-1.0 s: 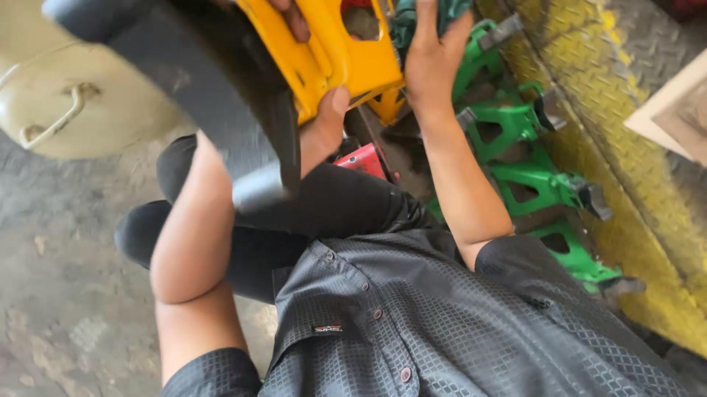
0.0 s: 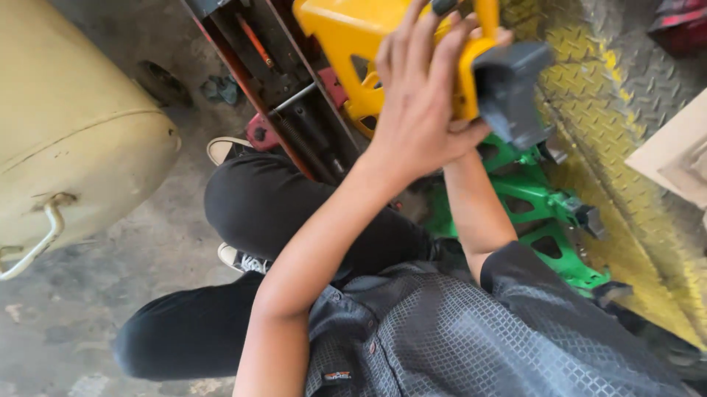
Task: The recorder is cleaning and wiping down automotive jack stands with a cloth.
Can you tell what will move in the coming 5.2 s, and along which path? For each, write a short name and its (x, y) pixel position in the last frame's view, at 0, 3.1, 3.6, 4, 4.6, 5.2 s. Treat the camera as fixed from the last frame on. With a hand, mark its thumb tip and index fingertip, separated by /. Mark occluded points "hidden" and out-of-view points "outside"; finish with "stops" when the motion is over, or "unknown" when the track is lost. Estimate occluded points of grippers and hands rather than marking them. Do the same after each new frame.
yellow jack stand: (392, 44) outside stops
teal cloth: (444, 7) hidden hidden hidden (531, 68) hidden
green jack stand: (472, 4) (472, 4) (472, 4) (472, 4) (486, 37) (498, 33)
left hand: (486, 121)/(463, 22) (447, 143)/(439, 101) (453, 140)/(441, 97) (443, 140)/(438, 100) (462, 162)/(438, 100) (458, 157)/(432, 105)

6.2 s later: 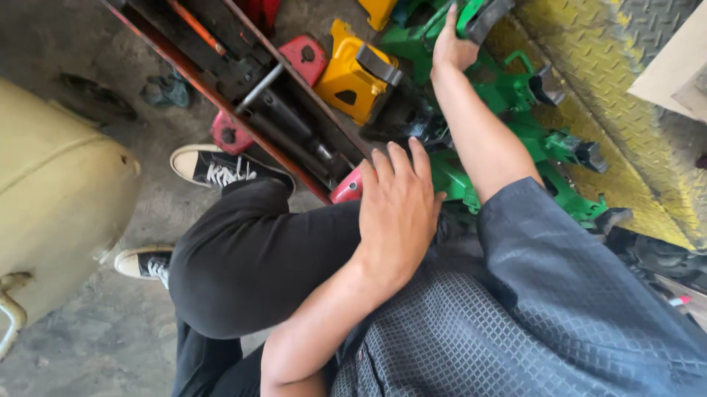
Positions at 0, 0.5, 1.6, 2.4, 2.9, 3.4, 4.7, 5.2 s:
teal cloth: hidden (403, 42) hidden (426, 35) hidden hidden hidden hidden
green jack stand: (429, 33) (427, 14) (426, 14) (445, 10) (396, 13) stops
left hand: (438, 194)/(411, 138) (432, 180)/(398, 125) (440, 176)/(408, 122) (441, 182)/(408, 127) (438, 185)/(399, 128) (406, 180)/(393, 130) (377, 179)/(362, 128) (389, 181)/(354, 128)
right hand: (452, 6)/(475, 18) (388, 26)/(384, 38) outside/(472, 14) (417, 12)/(424, 20) outside unknown

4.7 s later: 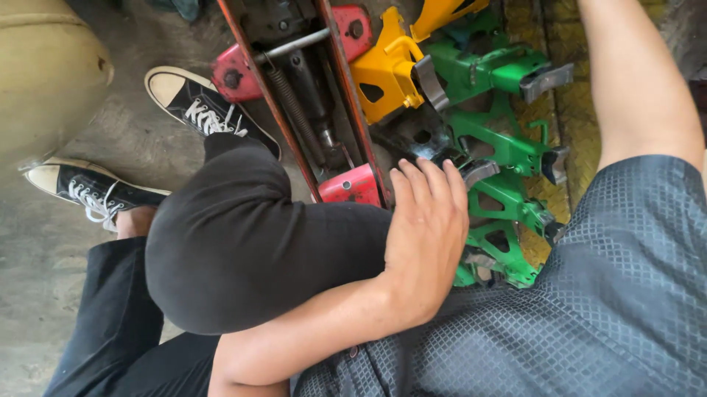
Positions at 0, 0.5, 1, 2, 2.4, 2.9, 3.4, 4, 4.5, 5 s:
teal cloth: hidden hidden (493, 70) hidden hidden hidden hidden hidden (471, 78) (254, 180)
green jack stand: (486, 71) (486, 71) (486, 71) (471, 82) (479, 75) (585, 128) stops
left hand: (443, 208)/(442, 159) (439, 212)/(428, 157) (425, 217)/(402, 160) (437, 211)/(418, 155) (436, 208)/(416, 153) (443, 209)/(424, 154) (308, 267)/(254, 186) (259, 191)/(253, 172) (234, 235)/(257, 166) (234, 120)/(254, 169)

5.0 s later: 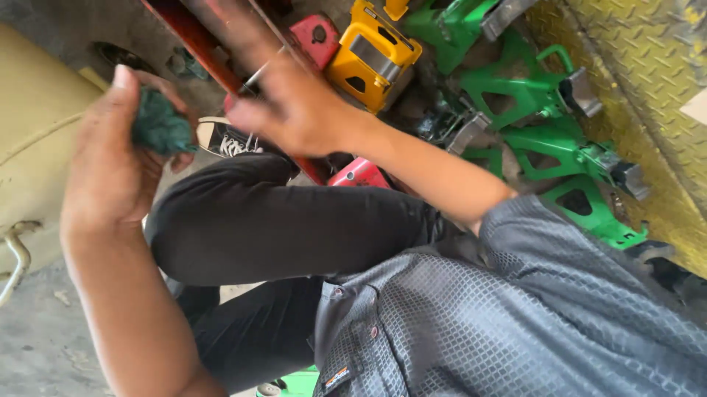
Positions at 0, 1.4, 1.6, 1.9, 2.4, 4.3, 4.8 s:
teal cloth: (161, 124) hidden hidden (57, 175) (63, 169) hidden hidden
black jack stand base: (439, 119) (429, 63) (425, 60) (410, 74) (407, 78) (406, 69) (380, 22)
dark ratchet bar with saddle: hidden (482, 78) (479, 78) (458, 82) (447, 87) (460, 79) (420, 19)
right hand: (234, 114)/(228, 19) (418, 87)/(437, 79) (413, 88)/(432, 80) (403, 87)/(442, 55) (401, 109)/(435, 60) (432, 89)/(452, 62) (399, 99)/(437, 39)

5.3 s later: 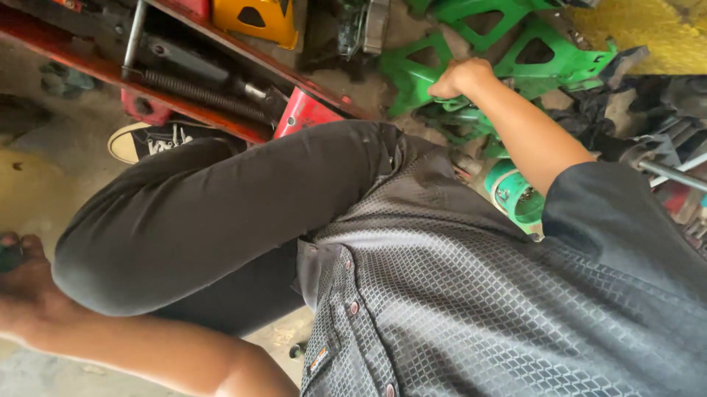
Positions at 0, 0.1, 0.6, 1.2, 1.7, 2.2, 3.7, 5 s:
teal cloth: (9, 257) outside outside outside outside outside outside (222, 333)
black jack stand base: (337, 29) (337, 29) (337, 29) (334, 16) (391, 67) outside outside (224, 292)
dark ratchet bar with saddle: (376, 25) (376, 25) (376, 25) (366, 4) (442, 78) hidden outside outside
green jack stand: (425, 79) (422, 80) (416, 65) (416, 65) (416, 65) (416, 65) hidden hidden
left hand: outside outside outside outside outside outside outside (231, 328)/(211, 334)
right hand: (429, 92)/(447, 70) (429, 92)/(447, 75) (393, 77)/(411, 16) (331, 37)/outside (390, 56)/(424, 13) (400, 210)/(460, 156) outside (251, 294)/(225, 300)

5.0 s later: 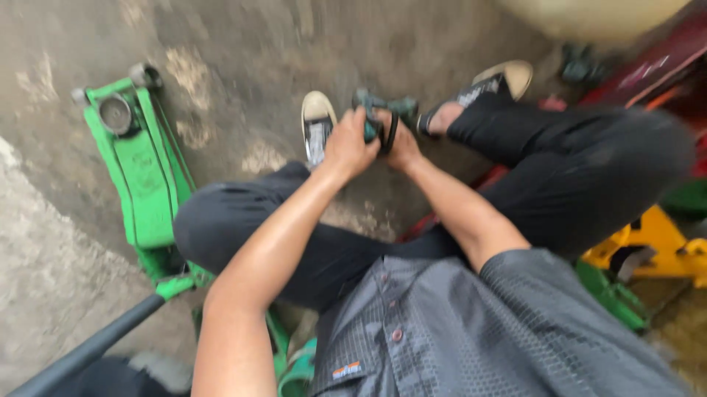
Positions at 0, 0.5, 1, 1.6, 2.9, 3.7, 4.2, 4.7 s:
teal cloth: (368, 128) (376, 120) (353, 136) (313, 149) hidden (291, 76) outside (302, 14)
black jack stand base: (389, 117) (394, 118) (384, 134) stops
dark ratchet bar with saddle: (373, 127) (382, 118) (353, 146) (341, 165) (321, 98) (289, 109) (299, 49) (315, 67)
left hand: (378, 139)/(364, 114) (387, 123)/(365, 113) (365, 153)/(341, 134) (343, 173)/(316, 147) (350, 98)/(299, 61) (247, 35)/(277, 16) outside/(268, 8) outside
right hand: (373, 141)/(372, 116) (372, 155)/(378, 112) (395, 136)/(403, 79) (337, 167)/(334, 144) (301, 99)/(302, 49) (306, 88)/(283, 62) outside (308, 35)/outside

